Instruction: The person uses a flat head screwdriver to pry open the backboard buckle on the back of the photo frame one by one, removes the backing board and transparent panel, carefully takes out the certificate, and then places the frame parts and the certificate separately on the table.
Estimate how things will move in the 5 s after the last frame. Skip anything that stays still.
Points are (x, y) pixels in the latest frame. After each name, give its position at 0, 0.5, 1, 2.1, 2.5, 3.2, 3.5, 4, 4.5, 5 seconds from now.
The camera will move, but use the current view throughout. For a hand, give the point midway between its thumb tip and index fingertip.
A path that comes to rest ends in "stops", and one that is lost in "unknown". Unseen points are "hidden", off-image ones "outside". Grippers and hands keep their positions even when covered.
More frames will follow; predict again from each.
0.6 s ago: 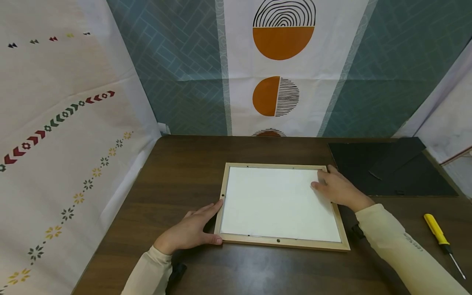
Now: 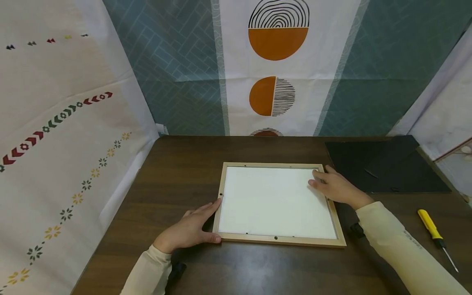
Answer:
red-bordered paper certificate: (276, 201) (276, 201) (276, 201) (276, 202) (276, 200) (280, 198) (279, 198) (297, 172) (315, 139) (332, 128)
right hand: (309, 176) (308, 180) (309, 181) (297, 187) (296, 185) (317, 163) (315, 188) (339, 158) (359, 139) (379, 124)

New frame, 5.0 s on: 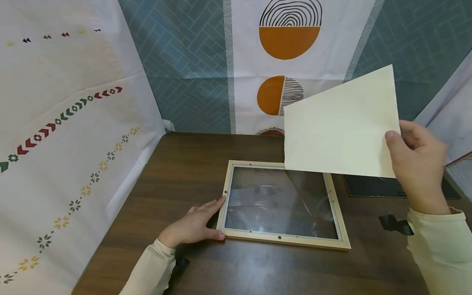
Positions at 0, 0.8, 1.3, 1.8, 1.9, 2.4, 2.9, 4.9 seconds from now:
red-bordered paper certificate: (342, 129) (319, 159) (320, 171) (301, 157) (298, 155) (237, 146) (203, 153) (193, 154)
right hand: (390, 126) (372, 143) (364, 159) unknown

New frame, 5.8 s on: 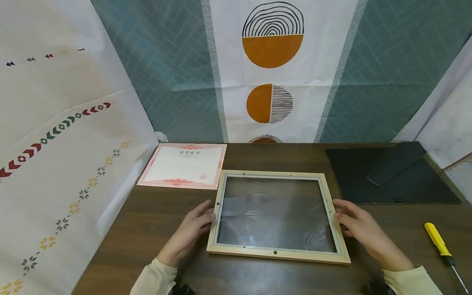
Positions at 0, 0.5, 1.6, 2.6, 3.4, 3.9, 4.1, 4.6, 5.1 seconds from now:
transparent plastic panel: (276, 214) (276, 214) (275, 214) (253, 205) (201, 212) (173, 231) (169, 230) (167, 229) (161, 229)
left hand: (211, 209) (218, 213) (220, 212) (202, 205) (140, 218) (112, 228) stops
right hand: (332, 207) (335, 210) (335, 211) (335, 212) (335, 212) (329, 219) (331, 220) (335, 219) (335, 219)

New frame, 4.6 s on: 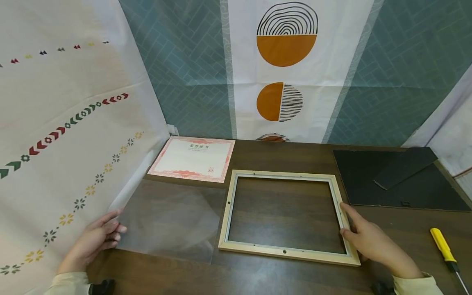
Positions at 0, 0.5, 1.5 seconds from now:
left hand: (122, 214) (122, 216) (148, 224)

